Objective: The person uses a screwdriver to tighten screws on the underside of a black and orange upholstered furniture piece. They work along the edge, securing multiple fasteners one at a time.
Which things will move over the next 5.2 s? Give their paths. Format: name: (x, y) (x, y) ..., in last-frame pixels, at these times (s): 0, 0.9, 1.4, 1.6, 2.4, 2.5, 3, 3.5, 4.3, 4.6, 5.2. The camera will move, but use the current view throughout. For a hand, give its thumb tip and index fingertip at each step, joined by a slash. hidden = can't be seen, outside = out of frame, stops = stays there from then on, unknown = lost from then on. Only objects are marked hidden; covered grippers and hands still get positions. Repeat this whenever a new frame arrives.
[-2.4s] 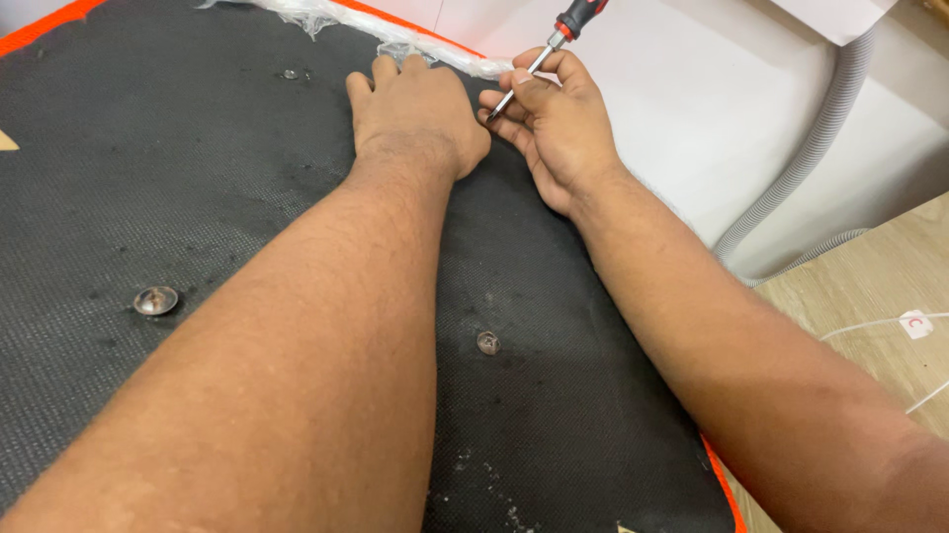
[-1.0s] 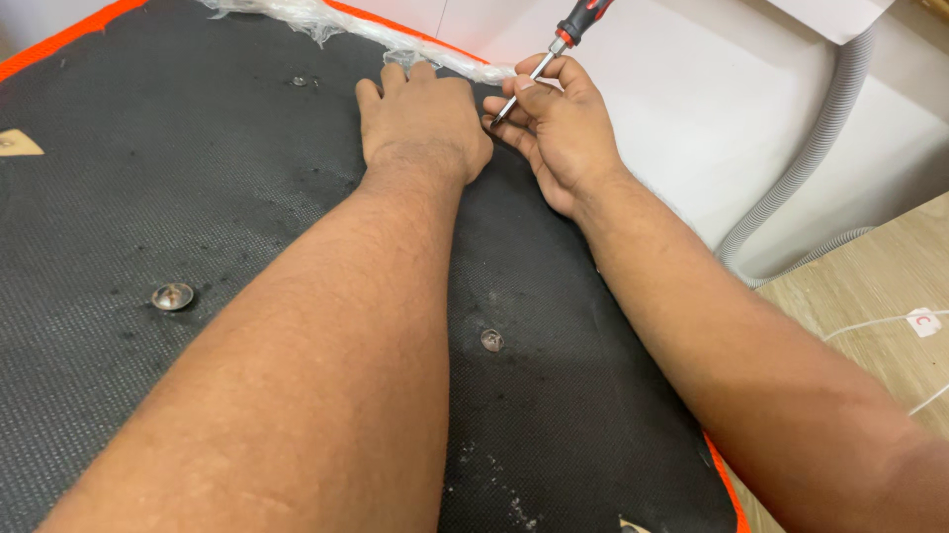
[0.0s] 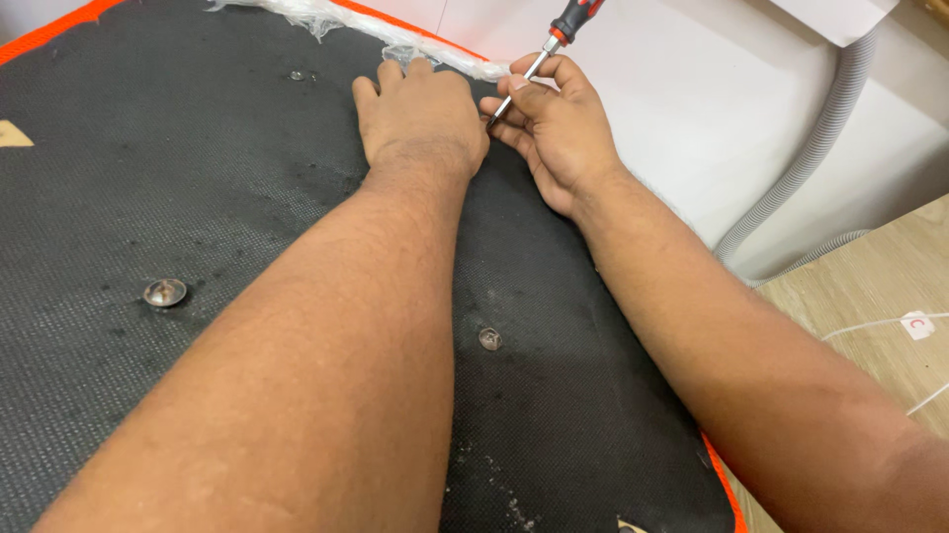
red and black screwdriver: (556, 40) (554, 42) (551, 41) (553, 40) (557, 34) (558, 35) (561, 29) (539, 20) (534, 17) stops
left hand: (470, 125)/(450, 114) (475, 136)/(481, 114) (468, 130)/(459, 126) (464, 124)/(451, 116) (480, 125)/(445, 119) (476, 126)/(446, 117) (466, 129)/(450, 121) (474, 126)/(450, 123) (483, 121)/(451, 121) (479, 124)/(447, 116) (476, 131)/(445, 130)
right hand: (518, 82)/(517, 67) (512, 83)/(516, 69) (512, 83)/(514, 66) (510, 82)/(512, 67) (516, 80)/(516, 64) (518, 79)/(517, 62) (514, 71)/(515, 53) (502, 67)/(497, 41) (498, 67)/(489, 47) (489, 60)/(486, 35) (489, 74)/(497, 47)

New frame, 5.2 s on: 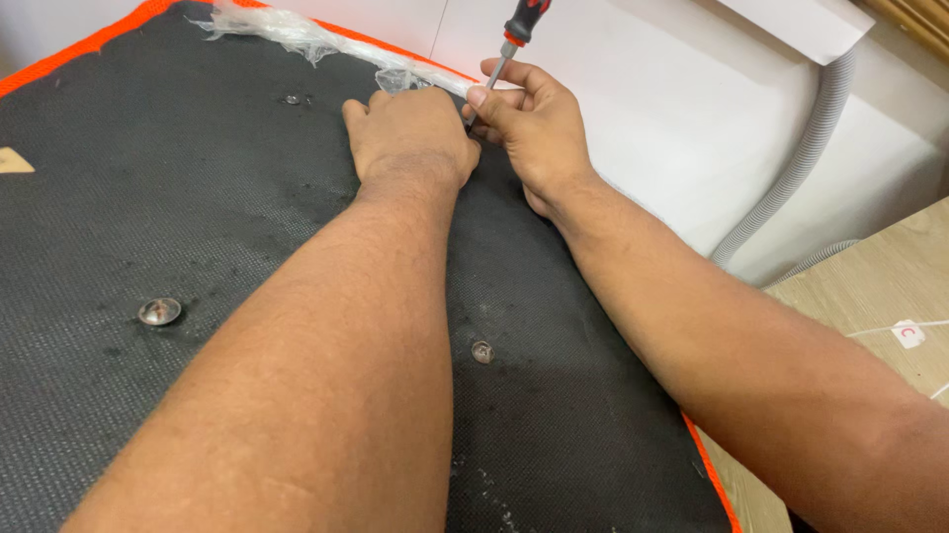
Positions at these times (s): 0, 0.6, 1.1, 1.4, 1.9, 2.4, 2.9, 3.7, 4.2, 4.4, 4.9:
red and black screwdriver: (513, 41) (525, 47) (523, 48) (499, 38) (521, 43) (524, 43) (529, 43) (535, 49) (543, 46) (543, 48) (535, 52)
left hand: (466, 151)/(435, 151) (474, 146)/(438, 141) (459, 137)/(438, 149) (454, 148)/(443, 147) (454, 144)/(444, 141) (453, 131)/(441, 139) (461, 149)/(435, 141) (451, 151)/(441, 145) (467, 150)/(435, 143) (475, 156)/(435, 141) (456, 145)/(436, 148)
right hand: (476, 97)/(484, 72) (477, 100)/(477, 71) (474, 96)/(490, 48) (474, 90)/(470, 69) (493, 86)/(480, 63) (494, 85)/(487, 54) (487, 87)/(488, 57) (489, 90)/(498, 54) (502, 88)/(505, 54) (502, 93)/(505, 59) (498, 96)/(495, 63)

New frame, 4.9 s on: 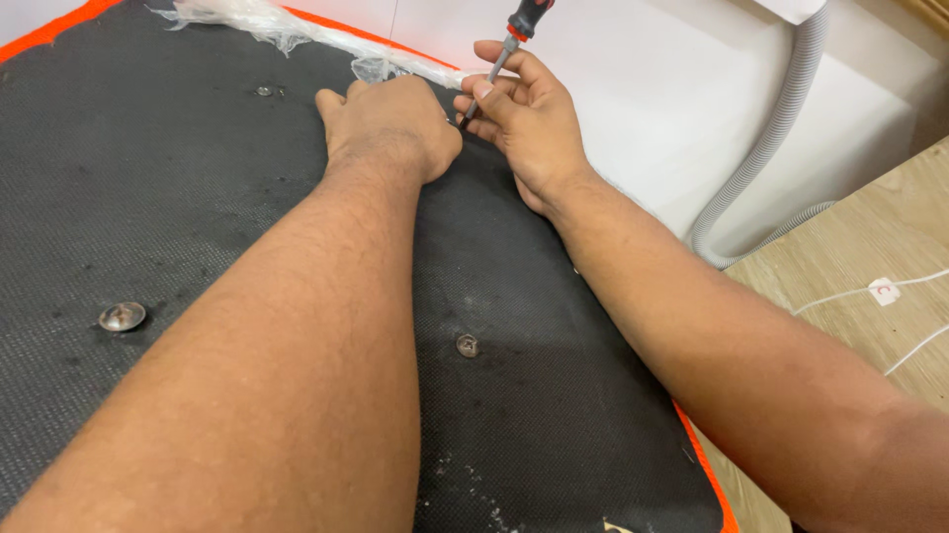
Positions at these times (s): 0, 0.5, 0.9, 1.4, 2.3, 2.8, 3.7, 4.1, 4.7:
red and black screwdriver: (516, 36) (508, 37) (506, 42) (502, 46) (508, 46) (510, 46) (503, 49) (506, 31) (350, 78)
left hand: (438, 135)/(418, 138) (439, 142)/(420, 137) (449, 136)/(417, 127) (436, 130)/(445, 113) (439, 130)/(424, 136) (438, 129)/(420, 133) (441, 130)/(420, 132) (442, 134)/(418, 136) (368, 64)/(309, 26)
right hand: (479, 83)/(475, 48) (473, 77)/(470, 50) (473, 81)/(470, 58) (468, 82)/(466, 61) (474, 82)/(470, 63) (475, 83)/(474, 64) (473, 84)/(468, 67) (473, 81)/(474, 61) (466, 97)/(466, 89)

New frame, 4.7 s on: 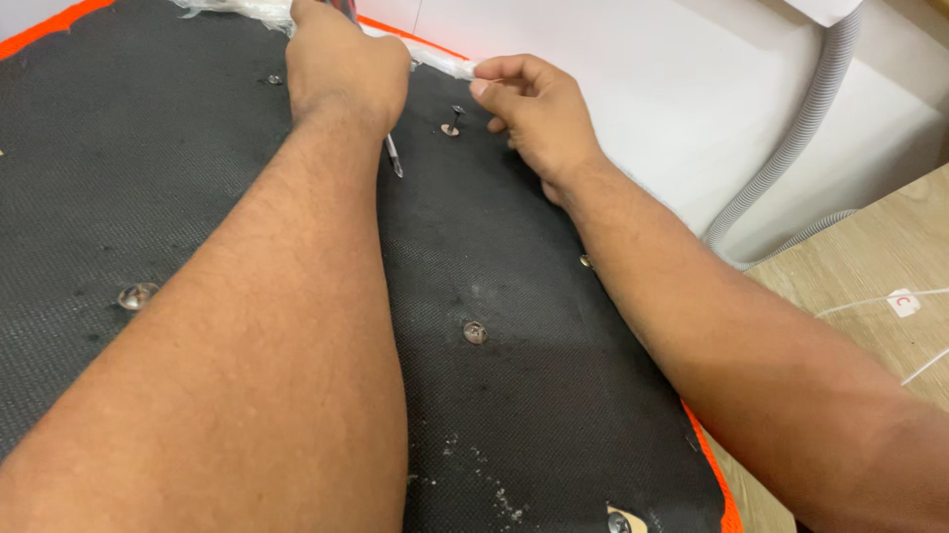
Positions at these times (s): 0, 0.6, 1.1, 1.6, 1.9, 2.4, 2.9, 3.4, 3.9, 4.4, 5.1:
red and black screwdriver: (360, 67) (407, 87) (412, 103) (443, 144) stops
metal screw with washer: (457, 116) (461, 118) (465, 121) (468, 67) (452, 63) (420, 75) (408, 66) (395, 56) (381, 45) stops
left hand: (378, 54)/(320, 15) (429, 107)/(389, 65) (421, 121)/(395, 70) (448, 74)/(432, 60) (438, 69)/(432, 71) (402, 72)/(398, 77) (397, 89)/(376, 15) (370, 50)/(366, 39) (368, 28)/(362, 35) (366, 31)/(364, 26) (360, 43)/(357, 15)
right hand: (475, 86)/(474, 79) (451, 118)/(451, 111) (464, 95)/(466, 90) (490, 60)/(491, 51) (483, 53)/(472, 55) (428, 53)/(436, 62) (393, 60)/(399, 63) (396, 57)/(399, 54) (368, 56)/(366, 29) (378, 62)/(378, 40) (393, 39)/(386, 47)

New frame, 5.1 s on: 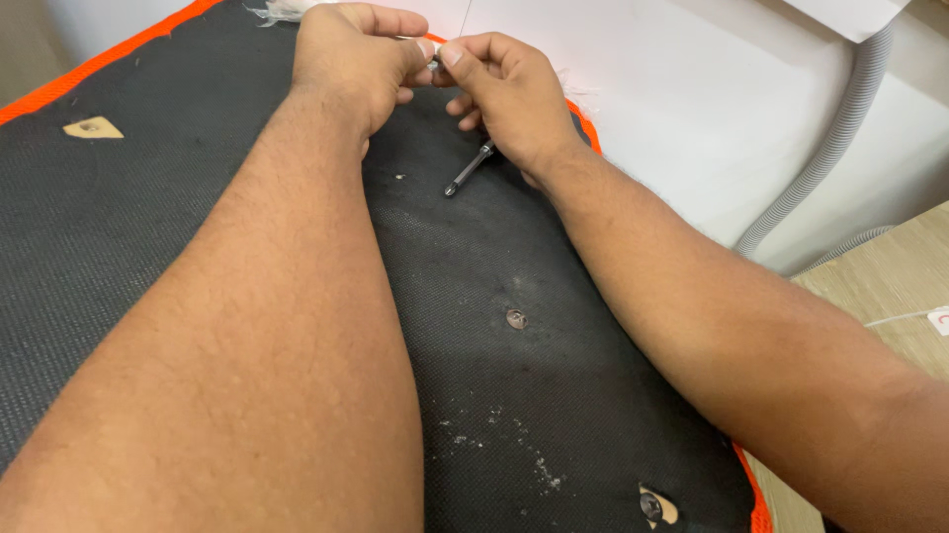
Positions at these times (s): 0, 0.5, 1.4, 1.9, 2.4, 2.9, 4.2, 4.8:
metal screw with washer: (436, 58) (439, 59) (428, 75) (436, 66) (429, 50) hidden hidden hidden
left hand: (420, 54)/(419, 29) (424, 58)/(423, 29) (420, 63)/(421, 40) (420, 74)/(417, 45) (448, 66)/(431, 40) (437, 65)/(430, 77) (445, 56)/(431, 74) (445, 52)/(439, 60)
right hand: (451, 51)/(442, 59) (442, 71)/(440, 57) (435, 66)/(433, 77) (451, 56)/(443, 72) (446, 62)/(437, 71) (446, 67)/(436, 71) (452, 55)/(445, 83) (457, 51)/(450, 87)

